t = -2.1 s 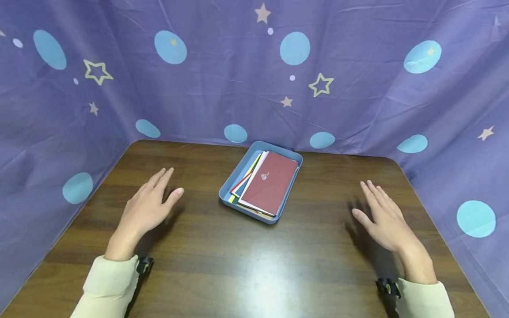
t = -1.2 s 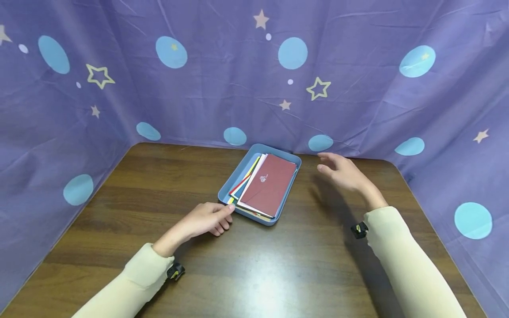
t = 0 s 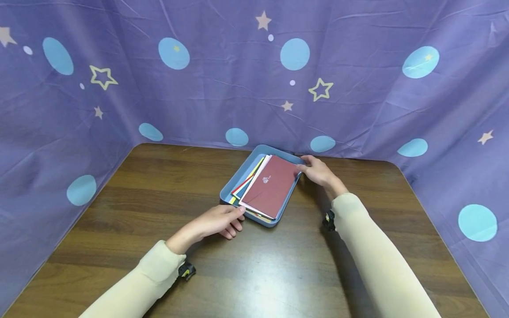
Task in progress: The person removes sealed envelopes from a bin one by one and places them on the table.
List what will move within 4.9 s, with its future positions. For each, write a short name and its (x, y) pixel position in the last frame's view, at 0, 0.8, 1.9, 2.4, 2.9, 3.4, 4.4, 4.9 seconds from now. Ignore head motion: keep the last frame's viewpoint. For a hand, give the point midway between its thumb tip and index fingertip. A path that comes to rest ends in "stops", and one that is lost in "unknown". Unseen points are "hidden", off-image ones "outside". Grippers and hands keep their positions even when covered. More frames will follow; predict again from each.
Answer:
blue plastic bin: (262, 185) (274, 186) (259, 187) (250, 189) stops
left hand: (239, 215) (236, 202) (215, 192) (207, 192) (203, 194) (202, 195) (203, 177) (213, 176)
right hand: (294, 161) (313, 171) (294, 186) (285, 192) (282, 199) (282, 202) stops

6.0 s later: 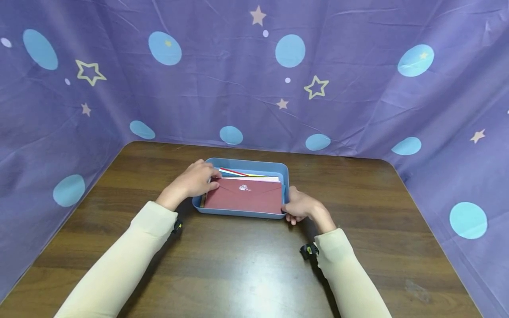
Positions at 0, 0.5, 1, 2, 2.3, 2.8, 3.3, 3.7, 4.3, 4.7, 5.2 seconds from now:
dark red envelope: (243, 195) (242, 193) (242, 193) (240, 191) (236, 185) (210, 158) (171, 141) (163, 149) (165, 160) stops
left hand: (214, 182) (212, 177) (207, 182) (205, 182) (200, 175) (174, 149) (137, 132) (129, 140) (135, 157) stops

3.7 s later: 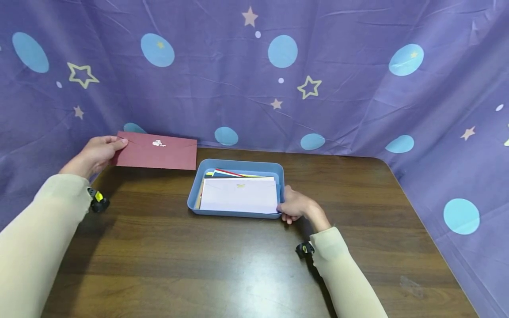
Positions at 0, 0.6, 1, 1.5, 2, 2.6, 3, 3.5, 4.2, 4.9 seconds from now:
dark red envelope: (157, 151) (159, 162) (158, 166) (158, 163) (156, 159) stops
left hand: (123, 142) (129, 159) (124, 161) (126, 159) (126, 155) (123, 155) (132, 143) (180, 142) (210, 181) (214, 181)

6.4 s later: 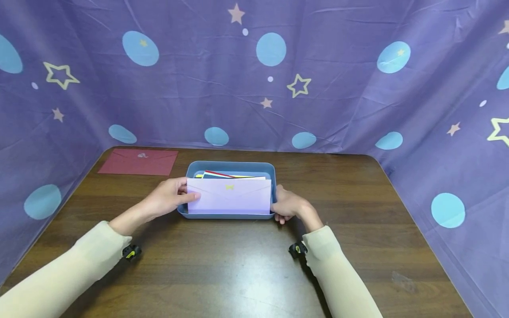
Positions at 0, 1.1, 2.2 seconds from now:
lavender envelope: (229, 196) (216, 187) (149, 162)
left hand: (194, 194) (183, 177) (110, 157)

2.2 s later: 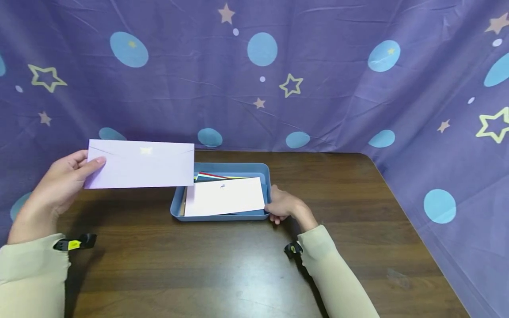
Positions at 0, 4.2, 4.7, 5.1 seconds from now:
lavender envelope: (140, 164) hidden hidden (116, 194)

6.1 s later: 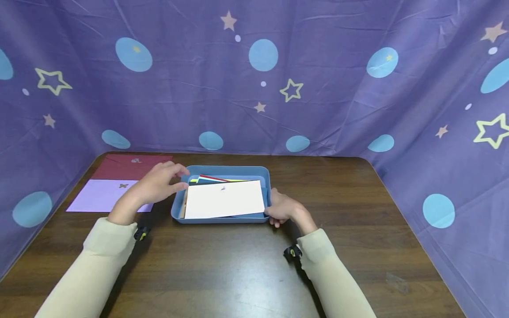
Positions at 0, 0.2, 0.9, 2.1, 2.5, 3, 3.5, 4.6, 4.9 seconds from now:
pale pinkish-white envelope: (224, 200) (224, 200) (224, 200) (223, 201) (222, 199) (221, 199) (221, 198) (214, 193) (205, 189)
left hand: (182, 180) (189, 185) (194, 192) (195, 191) (191, 186) (186, 196) (187, 195) (183, 184) (175, 176)

